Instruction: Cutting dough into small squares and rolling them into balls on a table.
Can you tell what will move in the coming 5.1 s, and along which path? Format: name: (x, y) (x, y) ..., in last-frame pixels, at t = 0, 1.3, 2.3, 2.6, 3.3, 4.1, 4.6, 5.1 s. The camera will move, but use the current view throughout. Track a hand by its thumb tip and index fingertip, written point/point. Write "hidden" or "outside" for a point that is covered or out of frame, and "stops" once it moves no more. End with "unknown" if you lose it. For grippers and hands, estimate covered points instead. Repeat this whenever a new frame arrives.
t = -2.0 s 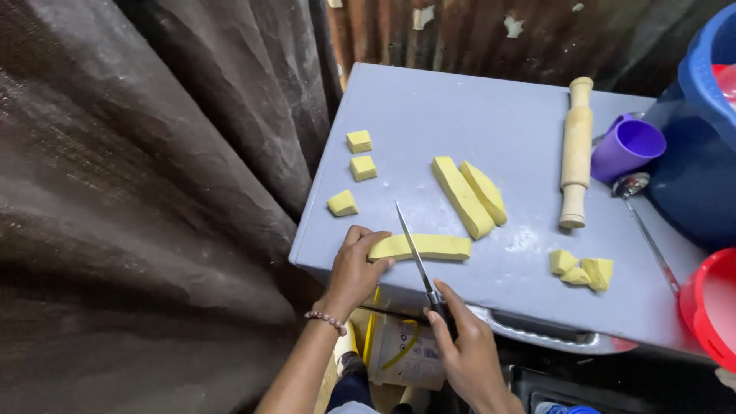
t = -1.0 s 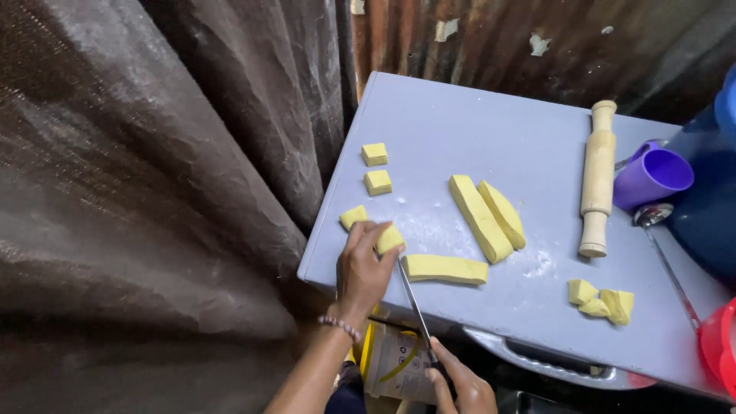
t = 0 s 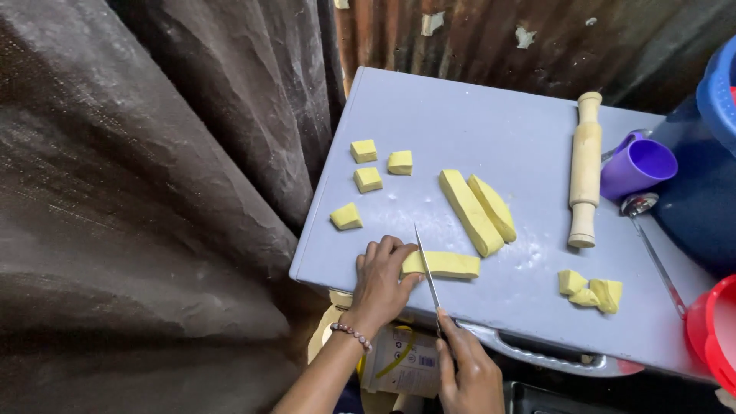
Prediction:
kitchen knife with black handle: (432, 290) (455, 288) (490, 298) (495, 304) (461, 317) (464, 291) (527, 304) (584, 362)
yellow dough strip: (442, 265) (451, 266) (464, 265) (466, 266) (434, 275) (389, 122) (383, 131) (383, 131)
left hand: (421, 277)/(416, 247) (438, 264)/(438, 247) (408, 186)/(424, 174) (455, 280)/(467, 252) (442, 284)/(434, 261) (390, 134)/(392, 117) (447, 257)/(452, 247) (562, 293)/(562, 286)
right hand: (442, 345)/(441, 314) (462, 335)/(463, 307) (492, 349)/(498, 320) (499, 351)/(505, 321) (475, 369)/(471, 339) (471, 336)/(474, 313) (525, 360)/(537, 332) outside/(596, 393)

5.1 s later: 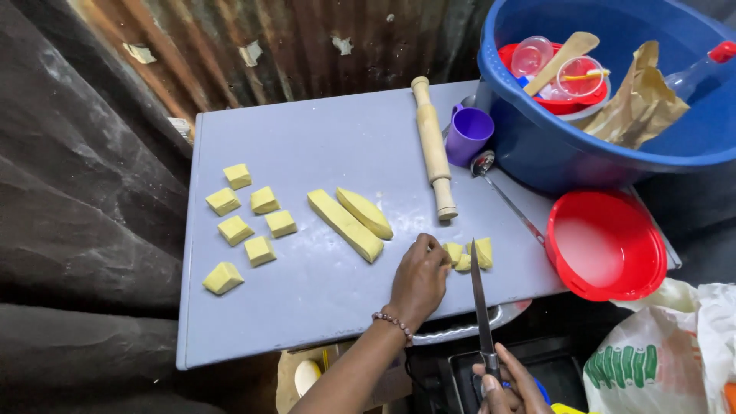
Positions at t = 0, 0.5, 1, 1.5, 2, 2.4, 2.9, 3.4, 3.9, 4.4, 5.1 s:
kitchen knife with black handle: (482, 320) (476, 323) (419, 305) (336, 321) (326, 317) (361, 316) (351, 291) (354, 303) (362, 322) (375, 285) (368, 289)
yellow dough strip: (345, 224) (350, 224) (336, 268) (328, 277) (320, 277) (332, 266) (332, 266) (341, 267) (345, 260) (345, 260) (360, 256)
yellow dough cube: hidden hidden hidden hidden (285, 302) (276, 157) (288, 173) stops
yellow dough cube: hidden hidden hidden hidden hidden hidden hidden hidden (298, 213) (304, 193) (304, 193)
left hand: (446, 266)/(444, 260) (321, 213)/(335, 189) (323, 296)/(305, 266) (311, 305)/(297, 284) (301, 305)/(282, 286) (282, 170)/(276, 152) (310, 267)/(306, 251) (331, 292)/(317, 268) (307, 225)/(292, 203) (322, 233)/(322, 223) (345, 265)/(341, 252)
right hand: (487, 379)/(499, 343) (486, 385)/(496, 350) (436, 361)/(436, 325) (365, 361)/(352, 331) (357, 358)/(346, 331) (391, 363)/(384, 338) (378, 335)/(372, 304) (379, 344)/(370, 319) (390, 365)/(382, 339) (398, 331)/(395, 298) (388, 324)/(381, 299)

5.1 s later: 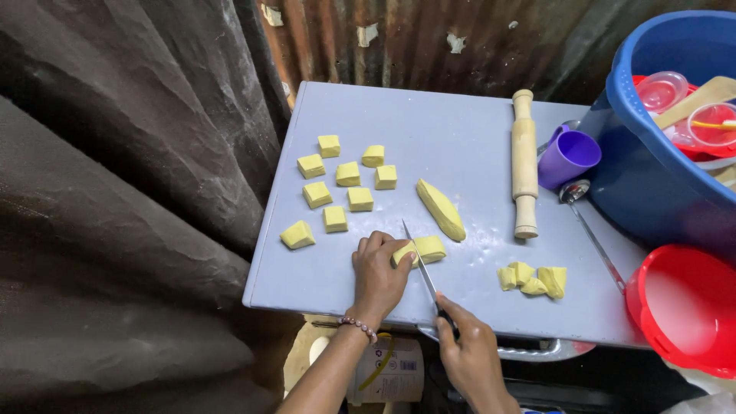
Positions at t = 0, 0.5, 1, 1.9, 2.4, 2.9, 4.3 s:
kitchen knife with black handle: (428, 282) (442, 308) (445, 294) (451, 269) (459, 288) (501, 285) (434, 286)
yellow dough strip: (428, 248) (428, 245) (428, 245) (429, 248) (370, 125) (365, 132) (365, 132)
tapered yellow dough strip: (440, 209) (440, 209) (440, 209) (440, 209) (440, 209) (440, 209) (415, 252)
yellow dough cube: (404, 255) (399, 172) (405, 147) stops
left hand: (411, 254)/(408, 240) (412, 180)/(401, 158) (416, 179)/(421, 170) (436, 261)/(431, 236) (380, 134)/(371, 109) (437, 222)/(435, 213) (404, 267)/(398, 240)
right hand: (442, 321)/(438, 296) (459, 355)/(457, 328) unknown

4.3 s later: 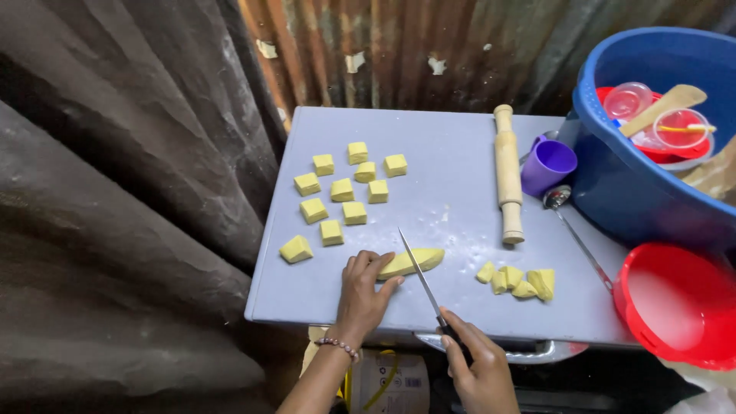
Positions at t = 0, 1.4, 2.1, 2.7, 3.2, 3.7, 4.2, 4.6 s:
kitchen knife with black handle: (429, 293) (474, 306) (451, 284) (441, 293) (490, 314) (534, 333) (559, 350) (570, 380)
tapered yellow dough strip: (411, 262) (424, 258) (427, 257) (421, 267) (433, 145) (429, 156) stops
clump of yellow dough scraps: (507, 279) (507, 279) (507, 279) (507, 279) (507, 279) (507, 279) (523, 279) (515, 288)
left hand: (400, 276)/(393, 251) (426, 191)/(423, 182) (427, 252)/(426, 247) (429, 271)/(425, 260) (438, 147)/(434, 134) (444, 231)/(440, 232) (540, 307)/(554, 269) (520, 292)/(532, 270)
right hand: (446, 338)/(442, 307) (487, 368)/(487, 338) (467, 324)/(464, 298) (454, 335)/(454, 313) unknown

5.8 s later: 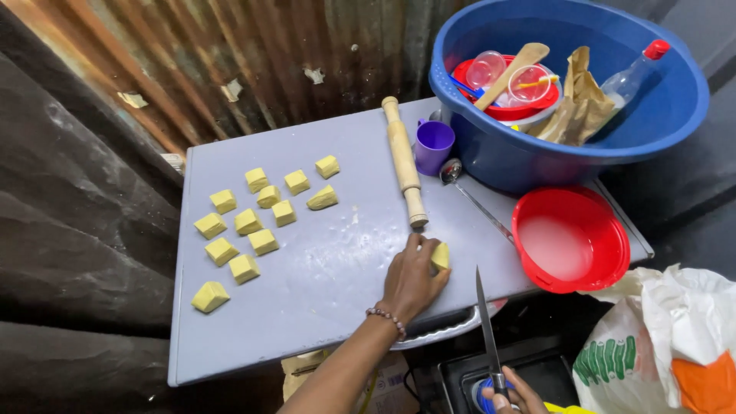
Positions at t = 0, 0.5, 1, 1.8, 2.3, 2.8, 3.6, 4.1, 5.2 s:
kitchen knife with black handle: (489, 339) (479, 309) (463, 253) (460, 248) (460, 250) (456, 248) (460, 253) stops
clump of yellow dough scraps: (389, 255) (365, 244) (343, 234) (331, 213) (344, 239) (328, 274) (385, 315) (357, 292) (319, 260)
triangular yellow dough piece: (440, 256) (356, 200) (349, 215) (351, 199) (364, 190) stops
left hand: (449, 270)/(439, 245) (366, 217)/(355, 187) (353, 231)/(338, 218) (338, 206)/(341, 200) (352, 244)/(344, 220) (324, 285)/(328, 267) (368, 314)/(373, 290) (340, 292)/(349, 280) (313, 273)/(315, 257)
right hand: (498, 398)/(505, 369) (486, 365)/(494, 332) (463, 292)/(473, 264) (459, 284)/(467, 261) (459, 285)/(468, 263) (446, 279)/(470, 255) (377, 281)/(390, 306) (355, 249)/(363, 279) (326, 220)/(328, 252)

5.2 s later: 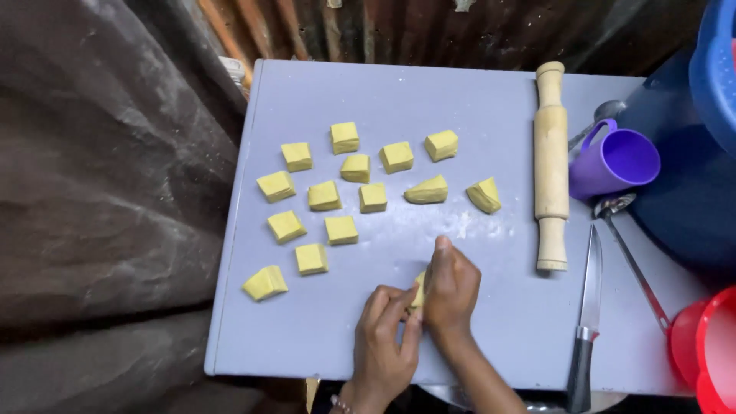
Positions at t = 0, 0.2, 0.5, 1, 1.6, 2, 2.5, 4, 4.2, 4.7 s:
clump of yellow dough scraps: (421, 290) (443, 301) (424, 319) (429, 294) (451, 311) (435, 304) (440, 280) (467, 284) (465, 289) (450, 273)
left hand: (414, 311)/(418, 286) (431, 309)/(428, 300) (428, 317)/(414, 296) (423, 318)/(426, 284) (449, 325)/(437, 314) (434, 310)/(434, 297) (439, 294)/(415, 249) (469, 314)/(451, 292) (468, 308)/(453, 270) (449, 285)/(449, 271)
right hand: (445, 240)/(435, 283) (473, 208)/(478, 245) (429, 249)/(439, 298) (449, 240)/(455, 277) (457, 239)/(454, 279) (445, 282)/(434, 320) (442, 205)/(448, 241) (485, 203)/(482, 233) (475, 212)/(490, 259) (469, 228)/(474, 267)

